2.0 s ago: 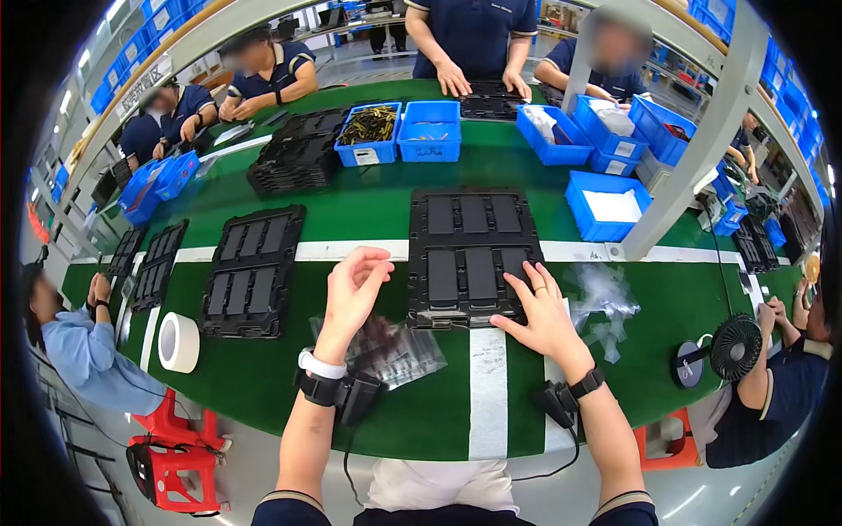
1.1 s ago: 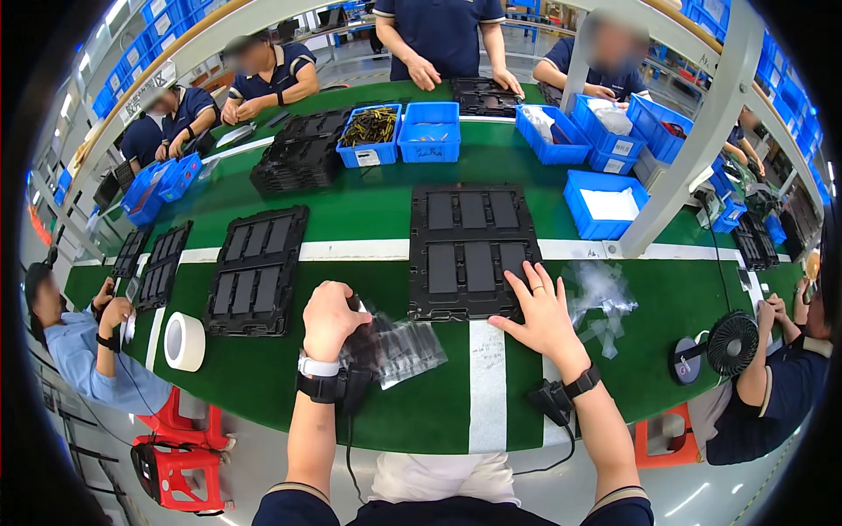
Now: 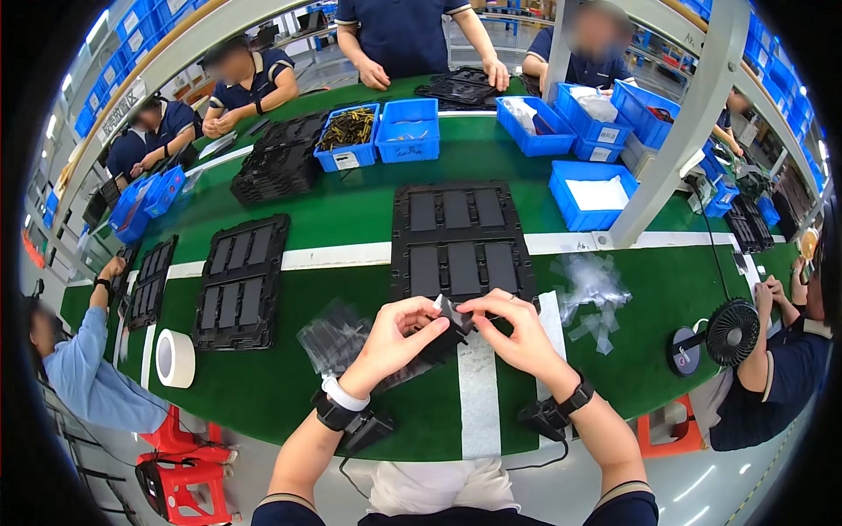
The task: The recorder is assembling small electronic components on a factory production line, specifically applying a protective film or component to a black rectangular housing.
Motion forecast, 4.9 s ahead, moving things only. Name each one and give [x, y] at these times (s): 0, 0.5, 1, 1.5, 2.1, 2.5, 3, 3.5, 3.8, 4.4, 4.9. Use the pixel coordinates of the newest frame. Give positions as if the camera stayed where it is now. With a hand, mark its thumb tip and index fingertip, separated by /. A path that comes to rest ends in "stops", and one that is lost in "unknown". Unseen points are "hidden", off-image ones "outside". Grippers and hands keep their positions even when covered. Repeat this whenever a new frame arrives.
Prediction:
clear film sheet with black adhesive strips: [447, 329] [457, 374] [469, 379] [458, 373] stops
small clear backing strip: [455, 313] [525, 293] [573, 255] hidden hidden hidden hidden hidden hidden hidden hidden
left hand: [446, 322]/[443, 317] [462, 363]/[464, 351] [468, 374]/[471, 359] [460, 351]/[460, 326] [460, 344]/[460, 326] [438, 295]/[442, 286] [381, 259]/[386, 250] [340, 252]/[344, 254] [330, 250]/[333, 253] [321, 240]/[324, 242] [351, 246]/[347, 248]
right hand: [477, 324]/[467, 311] [524, 279]/[524, 281] [564, 273]/[566, 251] [566, 302]/[577, 271] [573, 309]/[595, 256] [584, 278]/[591, 243] [580, 271]/[592, 250] [401, 410]/[421, 390] [354, 416]/[402, 410] [353, 422]/[387, 415] [354, 413]/[384, 410]

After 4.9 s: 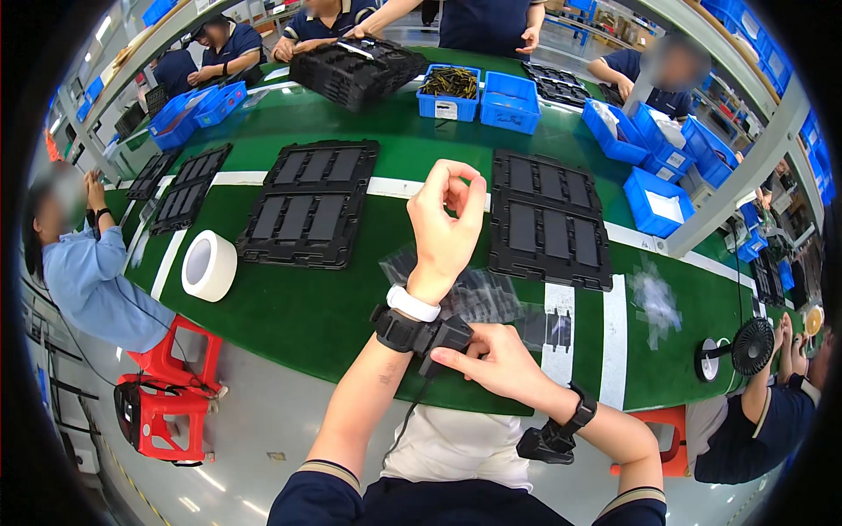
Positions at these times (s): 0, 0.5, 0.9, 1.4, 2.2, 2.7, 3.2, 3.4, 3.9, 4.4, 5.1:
clear film sheet with black adhesive strips: [542, 326] [542, 326] [542, 326] [542, 326] [542, 326] [542, 326] [546, 333] [541, 338] [536, 336] [530, 345] [542, 343]
black rectangular battery housing: [585, 242] [585, 242] [585, 242] [585, 242] [585, 242] [585, 242] [586, 251] [583, 245] [585, 241] [544, 260] [559, 289]
fanned pile of clear film sheets: [455, 291] [455, 291] [455, 291] [442, 269] [410, 268] [405, 274] stops
left hand: [481, 180]/[476, 181] [487, 191]/[490, 192] [532, 284]/[536, 265] [499, 321]/[503, 295] [460, 310]/[449, 289] [529, 292]/[535, 272] [531, 331]/[537, 316] [529, 331]/[534, 315] [537, 279]/[534, 248] [532, 259]/[527, 231] [544, 287]/[550, 269]
right hand: [434, 355]/[457, 358] [460, 364]/[473, 360] [593, 264]/[594, 255] [579, 271]/[590, 246] [568, 279]/[578, 252] [566, 286]/[579, 253] [580, 278]/[594, 251] [580, 272]/[592, 249] [584, 266]/[593, 249] [539, 352]/[545, 331] [576, 281]/[574, 264]

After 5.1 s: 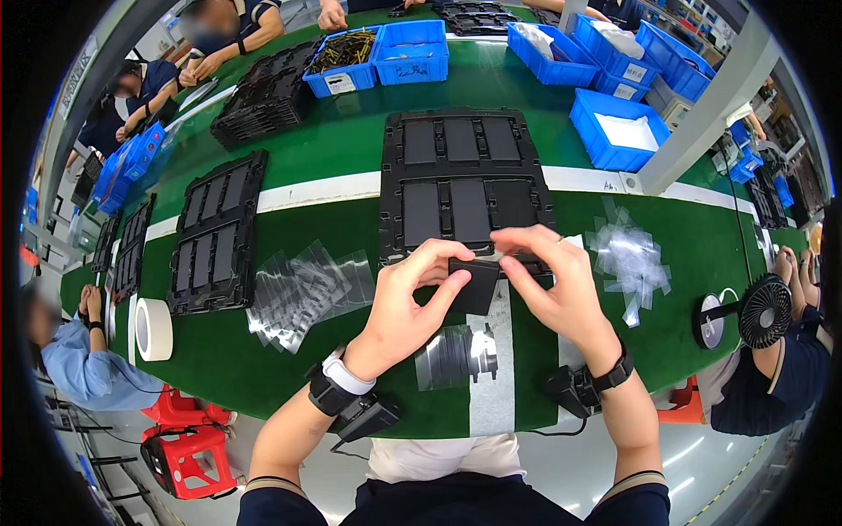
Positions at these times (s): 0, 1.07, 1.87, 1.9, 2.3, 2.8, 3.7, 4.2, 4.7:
clear film sheet with black adhesive strips: [455, 356] [455, 356] [455, 356] [455, 356] [455, 356] [455, 356] [476, 350] [479, 367] [481, 371]
black rectangular battery housing: [474, 285] [480, 288] [484, 294] [484, 294] [489, 291] [496, 297] [529, 373] [525, 364] [529, 365]
left hand: [464, 278]/[467, 254] [461, 277]/[465, 265] [475, 301]/[475, 290] [473, 301]/[475, 288] [480, 298]/[488, 287] [491, 318]/[507, 305] [480, 354]/[479, 329] [484, 372]/[485, 345] [486, 375]/[485, 349]
right hand: [506, 262]/[498, 241] [494, 283]/[502, 268] [510, 267]/[509, 262] [509, 268]/[507, 264] [501, 280]/[501, 241] [516, 284]/[515, 249] [523, 397]/[526, 371] [526, 393]/[515, 368] [527, 400]/[517, 374]

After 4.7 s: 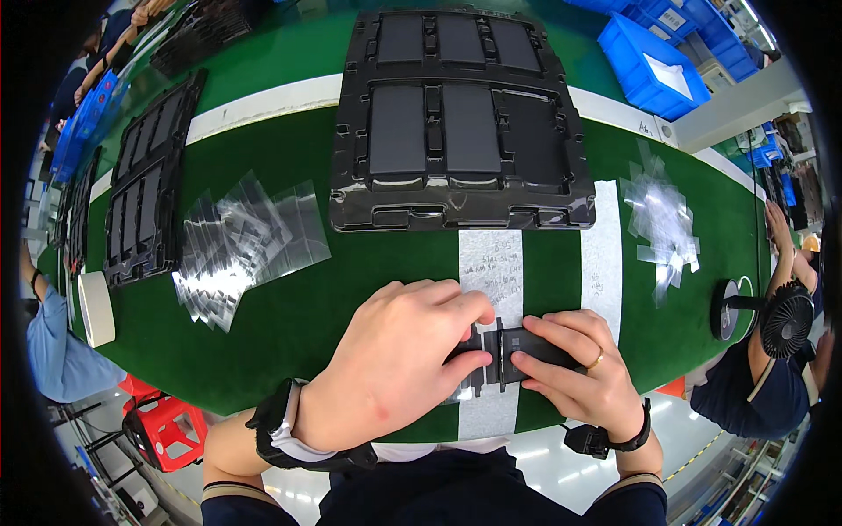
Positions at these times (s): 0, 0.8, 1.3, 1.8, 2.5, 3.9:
clear film sheet with black adhesive strips: [474, 352] [472, 354] [504, 290] [468, 151] [449, 116] [495, 190]
black rectangular battery housing: [539, 352] [538, 350] [508, 238] [460, 236] [462, 246] [498, 281]
left hand: [479, 359]/[481, 325] [482, 355]/[483, 320] [427, 219]/[443, 165] [464, 218]/[468, 197] [457, 223]/[439, 195] [436, 208]/[457, 199]
right hand: [526, 387]/[519, 357] [526, 382]/[520, 355] [541, 250]/[525, 207] [480, 225]/[486, 193] [509, 228]/[508, 221] [490, 265]/[472, 226]

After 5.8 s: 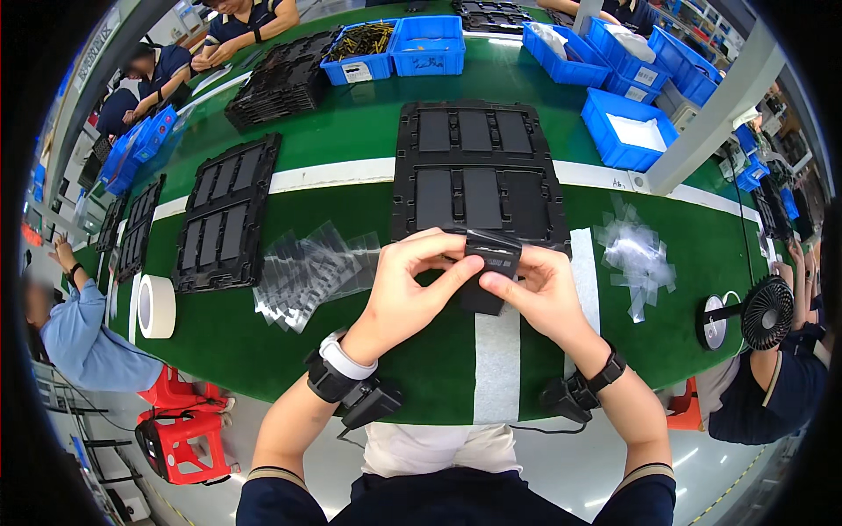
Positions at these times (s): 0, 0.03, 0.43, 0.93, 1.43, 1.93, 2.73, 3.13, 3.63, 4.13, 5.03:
clear film sheet with black adhesive strips: [492, 242] [489, 242] [523, 179] [520, 175] [520, 175] [520, 175] [520, 175] [520, 175] [520, 175] [475, 228] [458, 232]
black rectangular battery housing: [488, 276] [481, 275] [467, 263] [484, 263] [481, 272] [480, 277] [490, 258] [491, 262] [500, 266] [437, 208] [525, 199]
left hand: [475, 265]/[472, 249] [475, 265]/[473, 245] [463, 248]/[461, 236] [480, 265]/[495, 261] [491, 274]/[501, 271] [490, 280]/[487, 287] [481, 262]/[497, 271] [481, 272]/[500, 270] [490, 276]/[493, 277] [431, 216]/[450, 226] [437, 254]/[427, 204]
right hand: [485, 280]/[479, 252] [486, 277]/[480, 251] [545, 218]/[527, 218] [508, 264]/[510, 233] [513, 274]/[521, 244] [514, 257]/[519, 268] [512, 257]/[514, 210] [512, 262]/[515, 215] [525, 222]/[535, 231] [495, 263]/[485, 225] [530, 223]/[549, 211]

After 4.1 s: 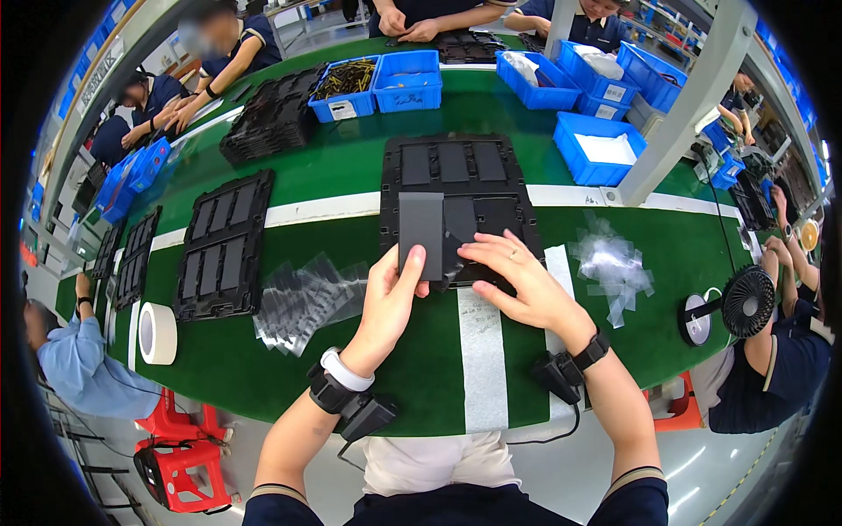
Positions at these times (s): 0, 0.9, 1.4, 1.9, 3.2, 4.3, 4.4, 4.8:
clear film sheet with black adhesive strips: [457, 252] [442, 257] [414, 223] [403, 232] [422, 240] [454, 283] [453, 288] [464, 314]
black rectangular battery housing: [421, 237] [502, 222] stops
small black desk fan: [747, 301] [747, 301] [747, 301] [726, 298] [735, 318] stops
small clear backing strip: hidden hidden hidden hidden hidden hidden [469, 282] [515, 233]
left hand: [416, 244]/[434, 253] [424, 279]/[412, 233] [421, 252]/[414, 237] [420, 263]/[414, 245] [441, 276]/[437, 252] [456, 292]/[458, 276] [460, 300]/[461, 287] [464, 309]/[462, 291]
right hand: [478, 284]/[466, 250] [510, 245]/[527, 232] [659, 329]/[666, 326] [656, 319]/[699, 306] [656, 350]/[678, 345] [473, 288]/[481, 273] [475, 286]/[475, 278] [519, 234]/[517, 235]

